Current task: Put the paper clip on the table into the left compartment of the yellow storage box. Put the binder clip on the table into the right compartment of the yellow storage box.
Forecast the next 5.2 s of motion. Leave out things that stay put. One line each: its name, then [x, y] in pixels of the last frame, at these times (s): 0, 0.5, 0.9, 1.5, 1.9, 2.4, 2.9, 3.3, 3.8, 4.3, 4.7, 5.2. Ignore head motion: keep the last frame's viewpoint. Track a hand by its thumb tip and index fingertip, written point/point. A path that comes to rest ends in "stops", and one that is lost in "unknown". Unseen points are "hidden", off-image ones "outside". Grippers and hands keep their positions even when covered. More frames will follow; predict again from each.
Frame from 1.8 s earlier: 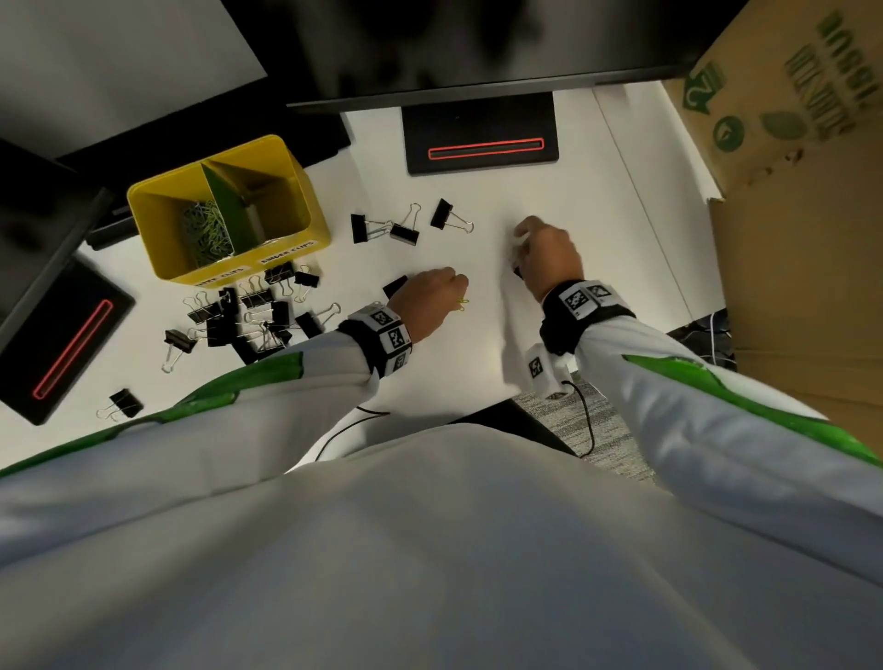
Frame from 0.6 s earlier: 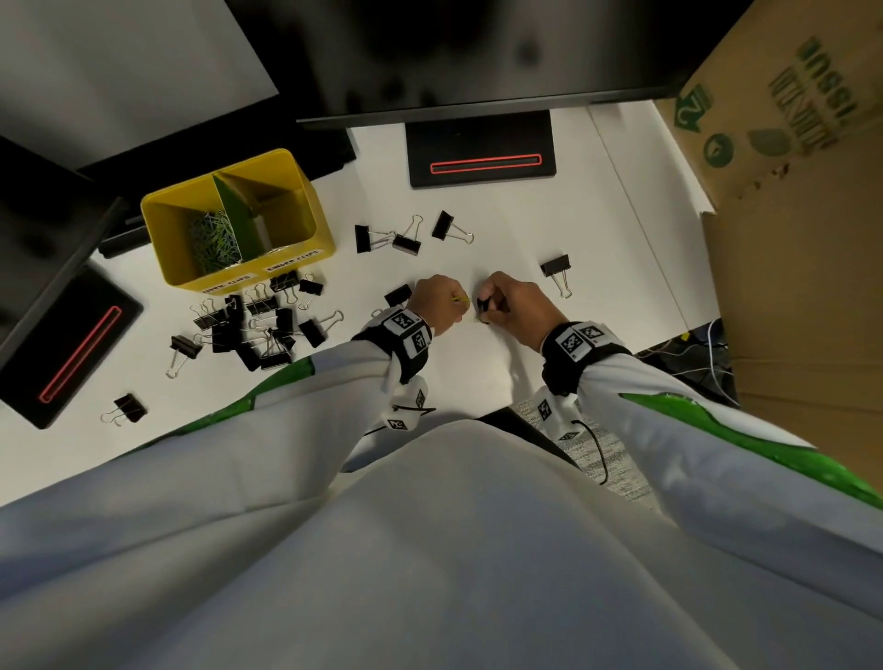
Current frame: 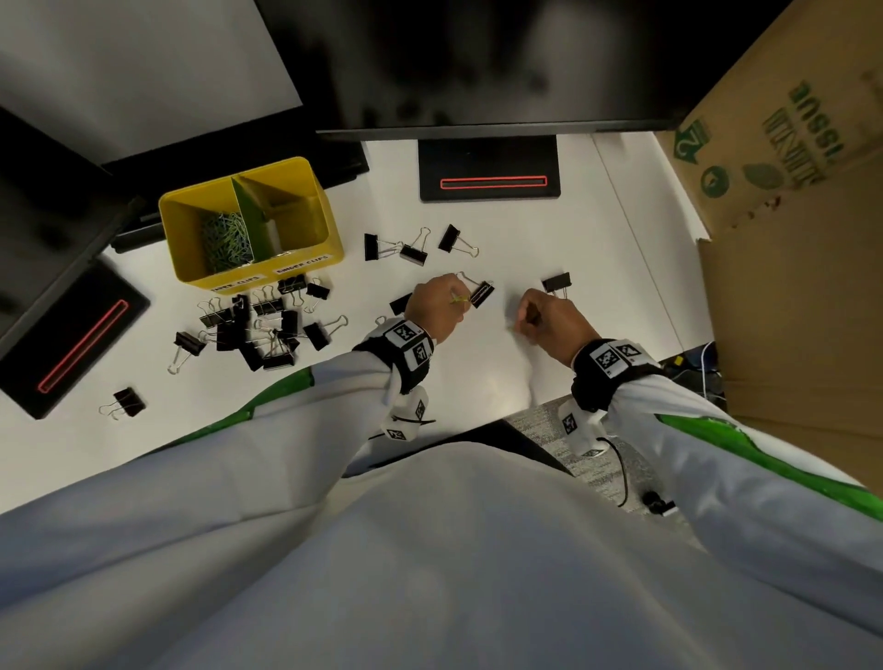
yellow paper clip: [461, 297] [476, 297] [473, 301] [423, 289] [380, 277] hidden hidden hidden hidden hidden hidden hidden
black binder clip: [480, 293] [483, 291] [477, 295] [451, 278] [409, 263] hidden hidden hidden hidden hidden hidden hidden
bunch of black binder clips: hidden hidden hidden hidden hidden hidden [270, 345] [270, 345] [289, 340] [274, 328] [250, 200] [266, 212]
bunch of black binder clips: hidden hidden hidden hidden hidden hidden [312, 343] [312, 340] [326, 349] [300, 262] [293, 208] [303, 230]
left hand: [465, 303]/[466, 301] [475, 300]/[470, 291] [461, 303]/[460, 304] [434, 292]/[436, 294] [398, 277]/[394, 282] [267, 312]/[269, 310] [175, 237]/[185, 255] [194, 258]/[191, 262] [274, 376]/[292, 336] [261, 343]/[269, 319] [241, 218]/[234, 184] [229, 353]/[214, 312]
right hand: [523, 326]/[522, 322] [493, 297]/[496, 293] [489, 299]/[490, 301] [456, 290]/[457, 272] [426, 291]/[419, 298] [229, 225]/[216, 224] [315, 337]/[311, 335] [329, 367]/[298, 319] [325, 361]/[310, 325] [286, 281]/[292, 254] [272, 195]/[275, 180] [303, 313]/[274, 284]

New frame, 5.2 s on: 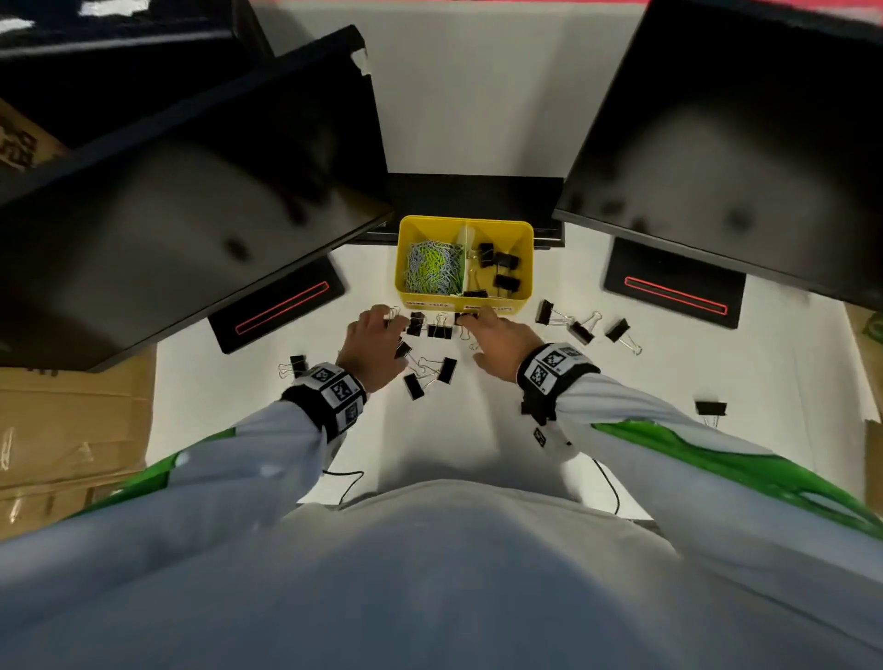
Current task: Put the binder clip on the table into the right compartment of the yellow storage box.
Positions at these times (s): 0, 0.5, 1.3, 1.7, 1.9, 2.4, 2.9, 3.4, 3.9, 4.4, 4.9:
bunch of black binder clips: [411, 327] [415, 335] [437, 335] [495, 246] [491, 259] hidden hidden hidden hidden hidden hidden
bunch of black binder clips: [465, 319] [476, 361] [498, 375] [535, 263] [518, 253] hidden hidden hidden hidden hidden hidden
black binder clip: hidden [390, 310] [390, 310] [390, 310] [390, 310] [390, 310] [390, 310] [396, 319] [407, 336] [501, 251] hidden
bunch of black binder clips: hidden hidden hidden hidden hidden [448, 381] [435, 369] [456, 369] [477, 369] [488, 370] [509, 301]
black binder clip: hidden hidden hidden hidden hidden [418, 328] [437, 350] [456, 352] [474, 354] [483, 361] [491, 358]
left hand: [405, 362]/[404, 322] [399, 375]/[405, 350] [441, 348]/[440, 329] [496, 263]/[489, 238] [484, 272]/[489, 238] [322, 343]/[318, 318] [339, 370]/[338, 351] [396, 326]/[386, 311] [413, 342]/[398, 337] [509, 257]/[493, 248] [424, 387]/[413, 358]
right hand: [481, 352]/[463, 317] [491, 372]/[465, 342] [492, 382]/[500, 342] [519, 271]/[533, 262] [510, 268]/[519, 244] [440, 372]/[431, 318] [447, 393]/[430, 349] [463, 398]/[447, 354] [479, 396]/[478, 346] [506, 392]/[494, 347] [498, 319]/[499, 290]

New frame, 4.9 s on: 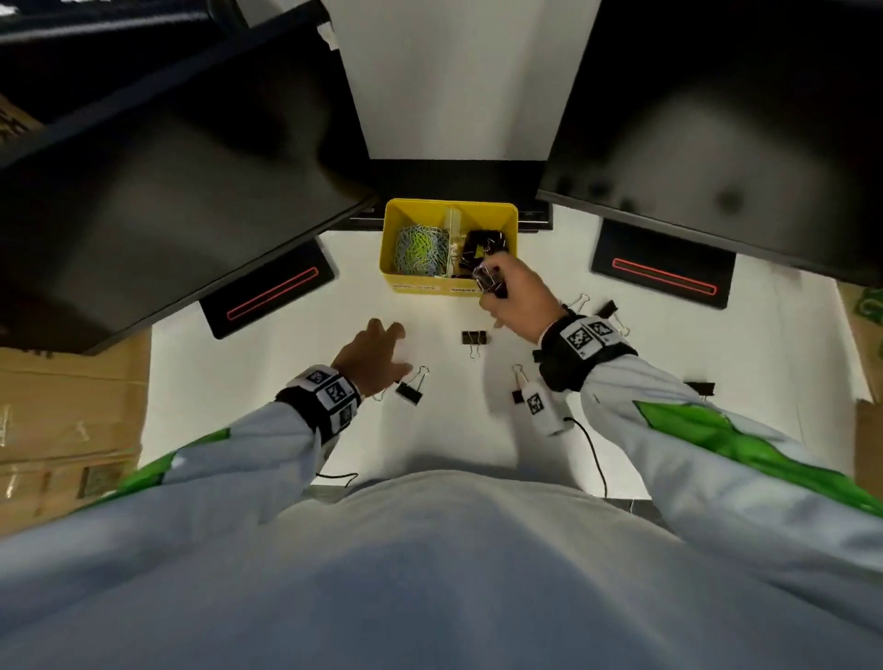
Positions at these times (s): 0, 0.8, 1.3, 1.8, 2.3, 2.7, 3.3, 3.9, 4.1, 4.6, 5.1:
pair of black binder clips: [407, 391] [416, 385] [434, 321] [488, 240] hidden hidden hidden hidden hidden hidden hidden
black binder clip: [475, 337] [469, 345] [482, 306] hidden hidden hidden hidden hidden hidden hidden hidden
black binder clip: [538, 355] [538, 355] [538, 355] [538, 355] [543, 354] [531, 314] [510, 243] hidden hidden hidden hidden
black binder clip: [519, 395] [519, 395] [519, 395] [519, 395] [531, 391] [533, 385] [517, 248] hidden hidden hidden hidden
black binder clip: [567, 313] [567, 313] [567, 313] [567, 313] [564, 323] [572, 351] hidden hidden hidden [515, 216] hidden
black binder clip: [607, 309] [607, 309] [607, 309] [606, 309] [605, 309] hidden hidden hidden hidden [510, 195] hidden
black binder clip: [529, 294] [529, 294] [529, 294] [529, 294] [529, 294] [529, 294] [529, 294] [535, 300] [537, 302] [517, 320] [488, 241]
left hand: [411, 368]/[400, 340] [416, 401]/[408, 372] [443, 331]/[439, 326] [486, 243]/[486, 214] [524, 413]/[559, 350] [521, 385]/[529, 372] [518, 250]/[520, 233] [541, 310]/[563, 282] [528, 312]/[538, 294] [528, 327]/[518, 319] [499, 252]/[483, 238]
right hand: [481, 298]/[482, 270] [478, 360]/[464, 334] [484, 317]/[479, 304] [549, 258]/[550, 235] [569, 346]/[566, 306] [578, 356]/[565, 330] [626, 348]/[614, 336] [616, 352]/[610, 334] [615, 353]/[607, 339] [515, 227]/[507, 220] [600, 311]/[585, 298]

